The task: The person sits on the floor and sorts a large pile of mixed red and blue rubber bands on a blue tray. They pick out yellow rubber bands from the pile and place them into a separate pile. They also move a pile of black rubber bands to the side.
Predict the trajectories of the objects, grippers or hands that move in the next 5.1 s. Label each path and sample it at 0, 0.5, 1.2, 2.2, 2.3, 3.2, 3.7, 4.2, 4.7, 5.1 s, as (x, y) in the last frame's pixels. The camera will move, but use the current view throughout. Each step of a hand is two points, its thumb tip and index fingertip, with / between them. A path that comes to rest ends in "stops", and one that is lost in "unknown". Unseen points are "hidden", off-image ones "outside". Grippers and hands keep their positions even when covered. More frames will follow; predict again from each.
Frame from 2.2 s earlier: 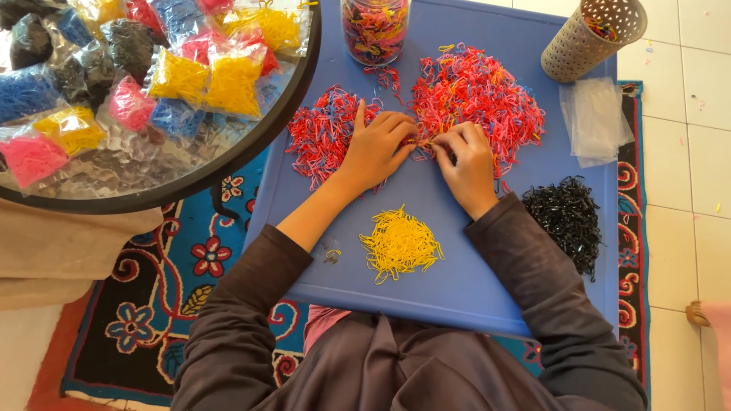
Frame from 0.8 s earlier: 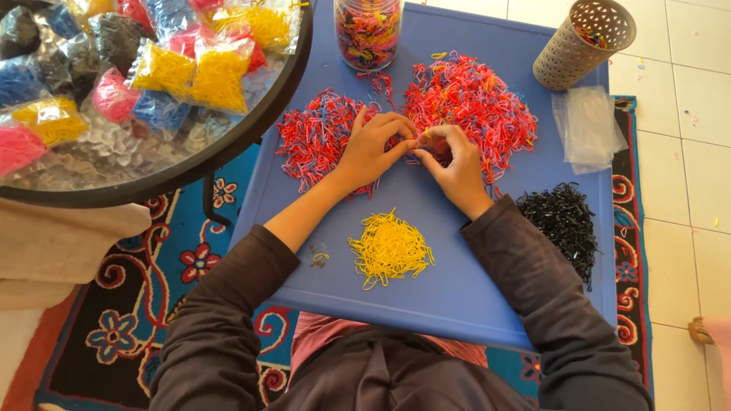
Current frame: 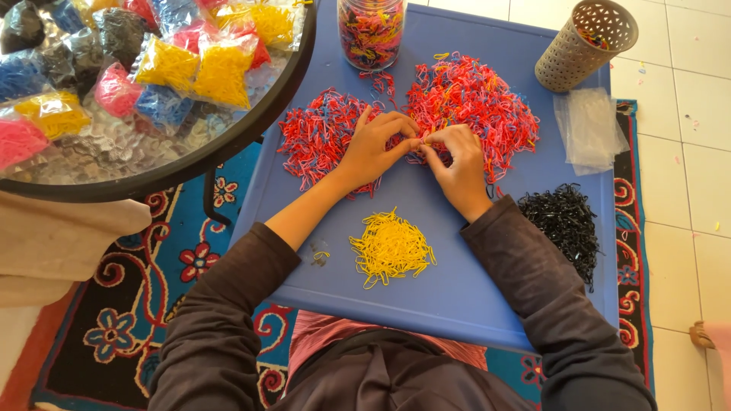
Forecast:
yellow rubber band: hidden hidden hidden hidden hidden hidden (412, 154) (422, 185) (454, 269) (454, 269)
left hand: (420, 140)/(414, 141) (420, 140)/(415, 142) (409, 129)/(407, 130) (409, 146)/(404, 138) (407, 145)/(402, 139) (411, 136)/(410, 137) (414, 140)/(409, 141) (425, 178)/(408, 186) (419, 145)/(414, 143) (424, 151)/(417, 147)
right hand: (423, 143)/(427, 141) (419, 145)/(427, 143) (432, 137)/(433, 138) (421, 153)/(422, 147) (418, 157)/(420, 148) (430, 140)/(432, 139) (411, 156)/(415, 152) (430, 139)/(432, 137) (419, 146)/(423, 145) (418, 148)/(422, 144)

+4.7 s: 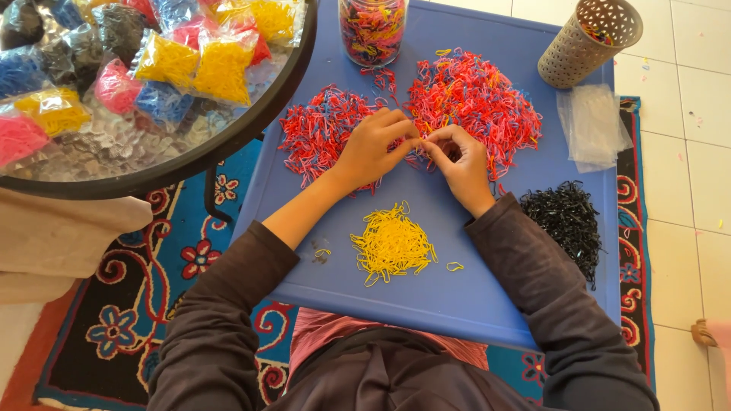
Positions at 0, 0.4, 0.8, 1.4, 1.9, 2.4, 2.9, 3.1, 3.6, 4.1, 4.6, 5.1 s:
yellow rubber band: hidden (422, 142) (405, 198) stops
yellow rubber band: hidden hidden hidden hidden hidden hidden (416, 143) (417, 142) (417, 200) (425, 201) stops
left hand: (421, 142)/(415, 140) (425, 147)/(418, 143) (409, 174)/(405, 180) (400, 141)/(396, 135) (411, 145)/(405, 142) (409, 140)/(405, 136) (422, 153)/(418, 137) (418, 154)/(414, 149) (419, 193)/(400, 186) (420, 155)/(416, 141) (418, 149)/(412, 144) (420, 150)/(418, 144)
right hand: (420, 143)/(424, 141) (419, 144)/(423, 141) (440, 132)/(443, 124) (425, 140)/(430, 142) (428, 136)/(432, 136) (433, 133)/(436, 133) (417, 147)/(420, 143) (417, 145)/(419, 141) (456, 128)/(451, 119) (430, 149)/(433, 143) (437, 139)/(436, 130) (427, 145)/(426, 140)

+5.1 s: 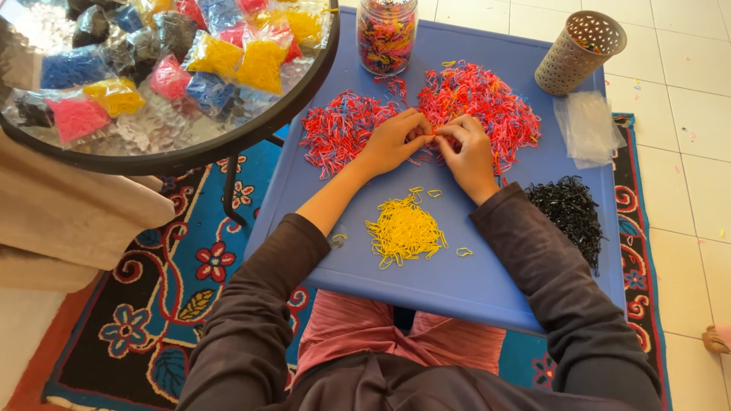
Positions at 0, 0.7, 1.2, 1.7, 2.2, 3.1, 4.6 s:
yellow rubber band: hidden (435, 134) (435, 133) (381, 194) stops
right hand: (437, 137)/(436, 131) (437, 139)/(437, 129) (442, 135)/(441, 131) (436, 174)/(418, 174) (442, 146)/(445, 135) (437, 137)/(445, 135) (436, 142)/(435, 134)

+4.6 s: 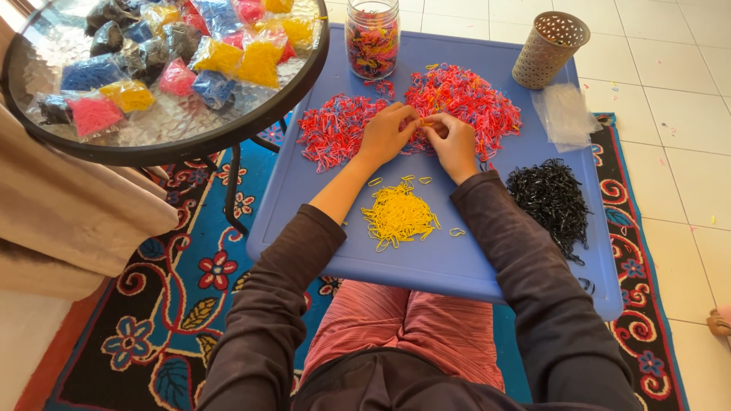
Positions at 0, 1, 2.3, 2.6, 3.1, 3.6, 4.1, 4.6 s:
left hand: (418, 124)/(418, 121) (410, 125)/(413, 113) (412, 134)/(408, 129) (411, 125)/(409, 124) (415, 140)/(413, 129) (412, 133)/(409, 129) (408, 127)/(413, 125) (414, 127)/(412, 126)
right hand: (423, 129)/(422, 121) (415, 131)/(412, 130) (428, 120)/(431, 113) (412, 135)/(416, 125) (420, 131)/(425, 129) (414, 133)/(416, 129) (412, 142)/(414, 138) (416, 130)/(418, 123)

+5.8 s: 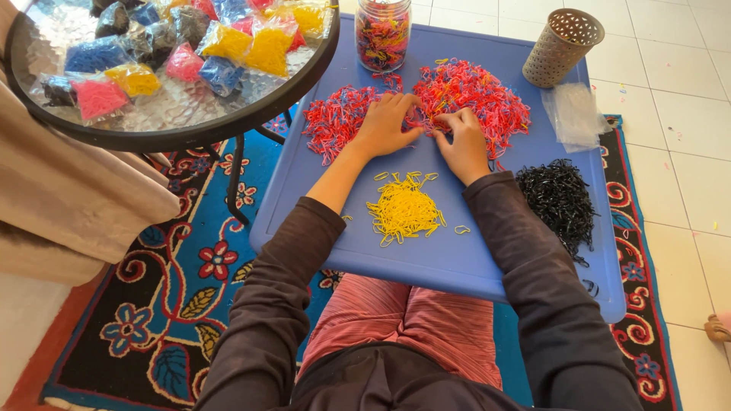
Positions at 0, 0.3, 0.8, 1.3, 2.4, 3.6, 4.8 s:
left hand: (422, 133)/(420, 106) (413, 125)/(411, 114) (421, 130)/(421, 114) (432, 132)/(430, 120) (407, 111)/(410, 108) (426, 124)/(422, 121) (424, 121)/(421, 118)
right hand: (435, 132)/(437, 119) (439, 130)/(440, 126) (450, 128)/(450, 119) (445, 127)/(443, 121) (435, 124)/(438, 125) stops

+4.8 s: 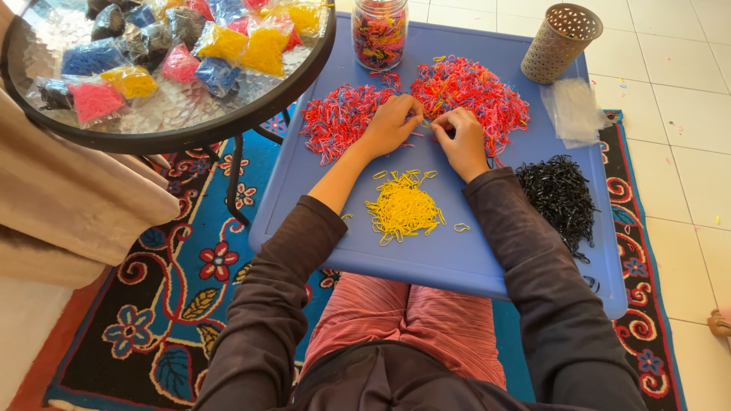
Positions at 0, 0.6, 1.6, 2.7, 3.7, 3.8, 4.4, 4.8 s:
yellow rubber band: hidden (431, 116) (398, 163) stops
left hand: (422, 119)/(419, 116) (423, 113)/(421, 110) (419, 129)/(425, 115) (412, 113)/(416, 103) (419, 129)/(427, 102) (419, 129)/(427, 96) (423, 119)/(419, 112) (418, 113)/(416, 109)
right hand: (432, 125)/(434, 124) (438, 125)/(441, 121) (423, 130)/(431, 118) (435, 117)/(438, 116) (441, 112)/(441, 93) (439, 112)/(438, 94) (430, 109)/(428, 106) (442, 102)/(439, 100)

